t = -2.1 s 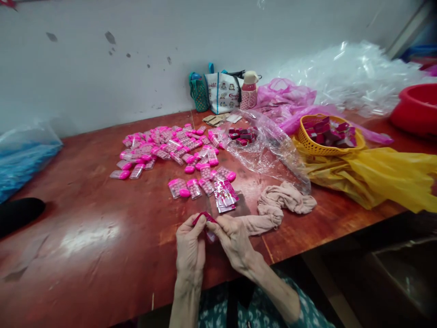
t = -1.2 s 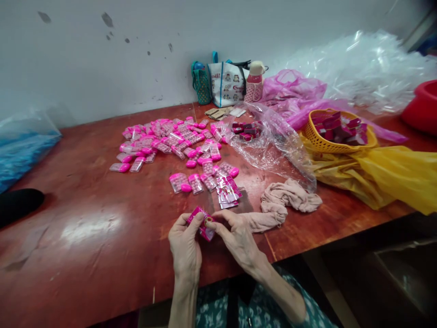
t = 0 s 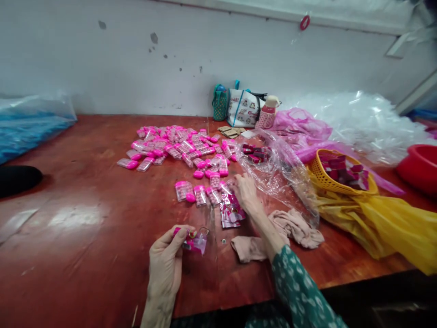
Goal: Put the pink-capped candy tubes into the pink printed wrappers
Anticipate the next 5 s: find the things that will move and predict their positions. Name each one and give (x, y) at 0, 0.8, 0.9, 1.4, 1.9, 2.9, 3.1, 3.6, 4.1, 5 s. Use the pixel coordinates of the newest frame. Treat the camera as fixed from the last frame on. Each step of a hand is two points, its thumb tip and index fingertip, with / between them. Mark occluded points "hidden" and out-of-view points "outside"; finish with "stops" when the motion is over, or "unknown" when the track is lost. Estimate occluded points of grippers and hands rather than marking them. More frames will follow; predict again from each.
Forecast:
pink printed wrapper: (193, 240) (184, 233) (187, 235) (201, 231) (196, 232) (191, 221) (190, 222) (199, 216) (200, 216) (219, 222)
pink-capped candy tube: (234, 183) (225, 226) (221, 228) (224, 228) (221, 232) (211, 239) (207, 239) (212, 236) (204, 232) (212, 239)
left hand: (187, 229)/(186, 228) (181, 232)/(180, 226) (184, 234)/(182, 230) (197, 236)/(198, 224) (197, 235)/(189, 223) (199, 231)/(203, 235) (195, 233)/(200, 237) (207, 234)/(207, 229) (201, 233)/(210, 232) (217, 246)/(221, 245)
right hand: (233, 181)/(234, 181) (226, 219)/(230, 220) (224, 221)/(229, 224) (227, 223)/(230, 224) (225, 225)/(227, 225) (206, 245)/(202, 254) (204, 246)/(201, 254) (207, 243)/(204, 258) (203, 242)/(199, 275) (219, 235)/(213, 236)

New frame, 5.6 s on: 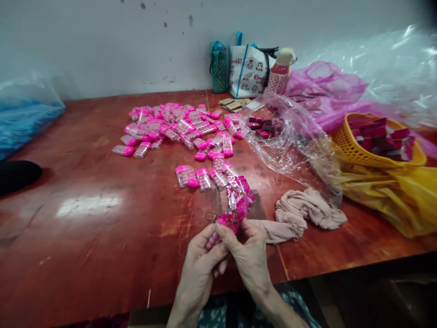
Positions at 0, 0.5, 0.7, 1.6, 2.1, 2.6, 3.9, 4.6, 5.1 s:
pink printed wrapper: (233, 217) (238, 209) (234, 207) (237, 213) (217, 206) (237, 209) (231, 213) (202, 219) (204, 219)
pink-capped candy tube: (218, 233) (226, 235) (223, 229) (222, 236) (212, 226) (225, 231) (224, 234) (216, 234) (217, 234)
left hand: (231, 239)/(231, 238) (236, 239)/(235, 242) (233, 234)/(233, 238) (235, 239)/(230, 238) (214, 225)/(215, 228) (233, 234)/(230, 233) (233, 240)/(231, 233) (205, 222)/(214, 222) (213, 226)/(222, 222)
right hand: (218, 227)/(220, 225) (223, 217)/(226, 225) (230, 217)/(226, 218) (216, 227)/(219, 230) (218, 223)/(209, 228) (223, 214)/(218, 223) (218, 220)/(212, 222) (211, 244)/(209, 253) (216, 247)/(213, 249)

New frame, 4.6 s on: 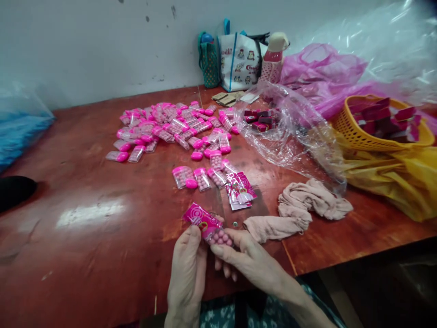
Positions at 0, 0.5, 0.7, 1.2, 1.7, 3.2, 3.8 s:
pink printed wrapper: (202, 221) (204, 221) (196, 222) (190, 223) (200, 226) (108, 286) (190, 251)
pink-capped candy tube: (218, 236) (218, 236) (214, 237) (208, 235) (215, 235) (126, 292) (201, 261)
left hand: (205, 225)/(215, 224) (214, 228)/(223, 223) (208, 229)/(216, 221) (202, 233)/(214, 221) (210, 233)/(216, 219) (125, 288)/(120, 283) (196, 257)/(187, 240)
right hand: (213, 247)/(212, 256) (218, 249)/(215, 251) (210, 251)/(214, 259) (212, 241)/(214, 263) (211, 243)/(213, 260) (268, 223)/(266, 227) (204, 266)/(209, 274)

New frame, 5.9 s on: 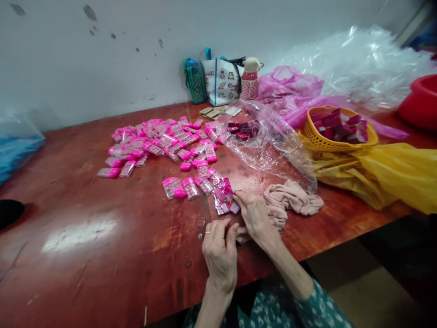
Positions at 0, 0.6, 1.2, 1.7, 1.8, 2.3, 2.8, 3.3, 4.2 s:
pink printed wrapper: (225, 205) (226, 224) (216, 243) (211, 236) (210, 233) (203, 238) (162, 243) (158, 240) (168, 235)
pink-capped candy tube: (204, 185) (204, 185) (204, 185) (204, 185) (204, 185) (204, 185) (200, 190) (194, 214) (194, 236)
left hand: (234, 227)/(234, 224) (214, 218)/(216, 210) (212, 225)/(211, 230) (204, 223)/(202, 228) (205, 222)/(202, 224) (198, 229)/(200, 229) (146, 236)/(147, 238) (141, 236)/(143, 239) (155, 231)/(155, 231)

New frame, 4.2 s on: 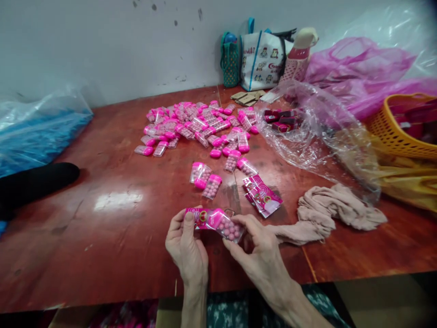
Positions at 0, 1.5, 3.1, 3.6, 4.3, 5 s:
pink printed wrapper: (201, 219) (206, 215) (223, 222) hidden hidden hidden
pink-capped candy tube: (227, 226) (222, 225) (230, 235) hidden hidden hidden
left hand: (190, 213)/(189, 213) (212, 216)/(223, 217) (228, 231)/(237, 244) unknown
right hand: (232, 239)/(230, 224) (230, 234)/(233, 216) (224, 243)/(220, 229) (232, 270)/(228, 234) (301, 227)/(295, 234) (278, 197)/(278, 205)

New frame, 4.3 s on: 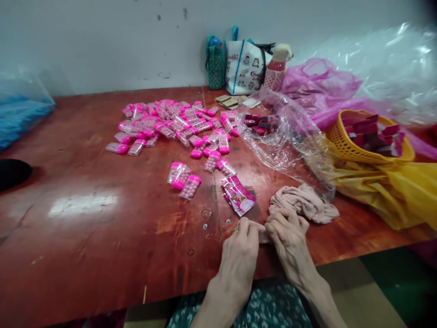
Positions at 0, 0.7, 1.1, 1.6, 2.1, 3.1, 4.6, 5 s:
pink printed wrapper: (239, 196) (241, 199) (233, 218) (227, 226) (214, 232) (157, 227) (160, 217) (160, 214)
pink-capped candy tube: (190, 187) (190, 187) (190, 187) (190, 187) (190, 187) (201, 192) (186, 224) (181, 228)
left hand: (253, 239)/(264, 232) (248, 228)/(255, 227) (234, 220)/(231, 209) (217, 223)/(219, 219) (206, 220)/(205, 225) (151, 224)/(148, 223) (159, 219)/(162, 217) (165, 219)/(169, 215)
right hand: (270, 224)/(266, 231) (252, 197)/(252, 204) (247, 220)/(237, 224) (233, 231)/(229, 226) (219, 230)/(220, 248) (199, 204)/(191, 198) (181, 233)/(183, 227) (176, 240)/(179, 232)

